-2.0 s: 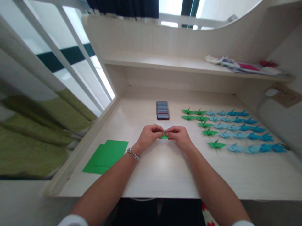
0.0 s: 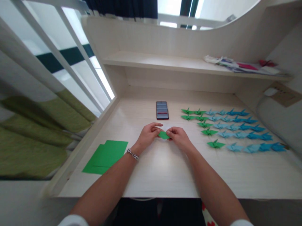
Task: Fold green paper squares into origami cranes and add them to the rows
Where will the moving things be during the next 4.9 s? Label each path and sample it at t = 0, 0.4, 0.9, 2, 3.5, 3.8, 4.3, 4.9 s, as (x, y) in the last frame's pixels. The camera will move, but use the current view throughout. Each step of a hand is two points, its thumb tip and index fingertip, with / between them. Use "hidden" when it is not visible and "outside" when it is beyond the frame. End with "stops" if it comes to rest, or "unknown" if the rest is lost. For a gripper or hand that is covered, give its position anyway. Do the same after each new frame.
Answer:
left hand: (163, 131)/(163, 126) (163, 132)/(162, 126) (164, 131)/(163, 129) (164, 132)/(163, 129) (165, 136)/(165, 134) (165, 135)/(163, 132) (165, 135)/(162, 131) (163, 134)/(161, 130)
right hand: (167, 133)/(166, 135) (164, 134)/(164, 136) (165, 130)/(165, 131) (166, 132)/(165, 129) stops

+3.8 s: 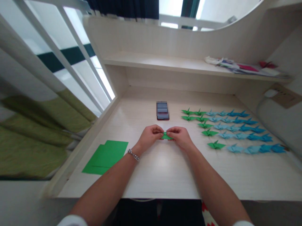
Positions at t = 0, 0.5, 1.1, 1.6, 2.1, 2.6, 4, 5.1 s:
green folded origami paper: (166, 136) (165, 137) (165, 135) (164, 130) (164, 132) (165, 134) (165, 137) (163, 137)
left hand: (165, 136)/(164, 133) (165, 136)/(162, 131) (163, 134)/(162, 130) (163, 130)/(163, 128) (163, 131)/(162, 127) (165, 134)/(165, 133) (165, 135)/(164, 133) (162, 134)/(163, 130)

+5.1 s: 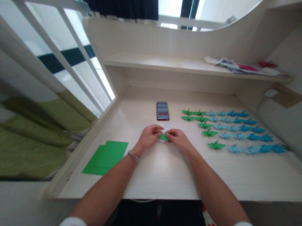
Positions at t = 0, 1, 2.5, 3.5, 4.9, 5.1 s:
green folded origami paper: (163, 137) (164, 129) stops
right hand: (166, 135)/(165, 138) (168, 130)/(167, 129) stops

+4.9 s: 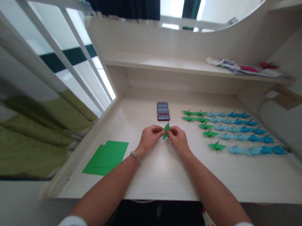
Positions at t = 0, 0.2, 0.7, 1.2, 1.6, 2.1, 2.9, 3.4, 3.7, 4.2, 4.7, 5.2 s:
left hand: (165, 132)/(164, 130) (165, 132)/(165, 130) (165, 132)/(164, 132) (165, 132)/(165, 130) (166, 133)/(167, 131) (165, 132)/(166, 130) (167, 131)/(168, 130) (166, 131)/(165, 132) (165, 132)/(164, 130) (166, 132)/(165, 134) (167, 134)/(165, 135) (168, 135)/(167, 136)

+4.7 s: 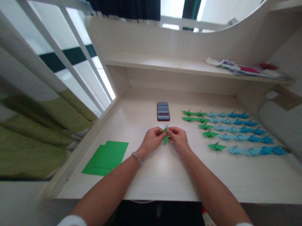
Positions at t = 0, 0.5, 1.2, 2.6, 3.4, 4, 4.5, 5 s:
left hand: (167, 134)/(166, 135) (168, 135)/(167, 136) (171, 136)/(168, 138) (164, 129)/(162, 131) (168, 136)/(164, 140) (166, 132)/(162, 129) (167, 133)/(164, 131) (167, 135)/(165, 133)
right hand: (167, 131)/(166, 131) (167, 130)/(167, 131) (168, 130)/(168, 130) (161, 138)/(163, 138) (174, 127)/(177, 124) (166, 132)/(168, 130) (167, 132)/(167, 131) (166, 135)/(167, 132)

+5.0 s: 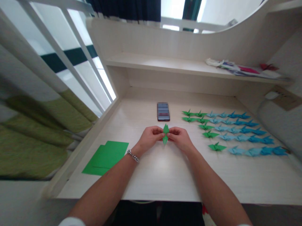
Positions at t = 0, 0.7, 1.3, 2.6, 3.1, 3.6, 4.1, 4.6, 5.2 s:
green folded origami paper: (166, 134) (166, 134) (165, 135) (165, 130) (165, 134) (165, 139) (165, 139) (164, 140) (165, 135)
left hand: (167, 135)/(166, 133) (165, 135)/(165, 132) (166, 135)/(165, 133) (165, 133)/(163, 128) (166, 135)/(165, 133) (164, 137)/(164, 135) (166, 135)/(165, 133) (166, 135)/(163, 132) (166, 137)/(164, 139)

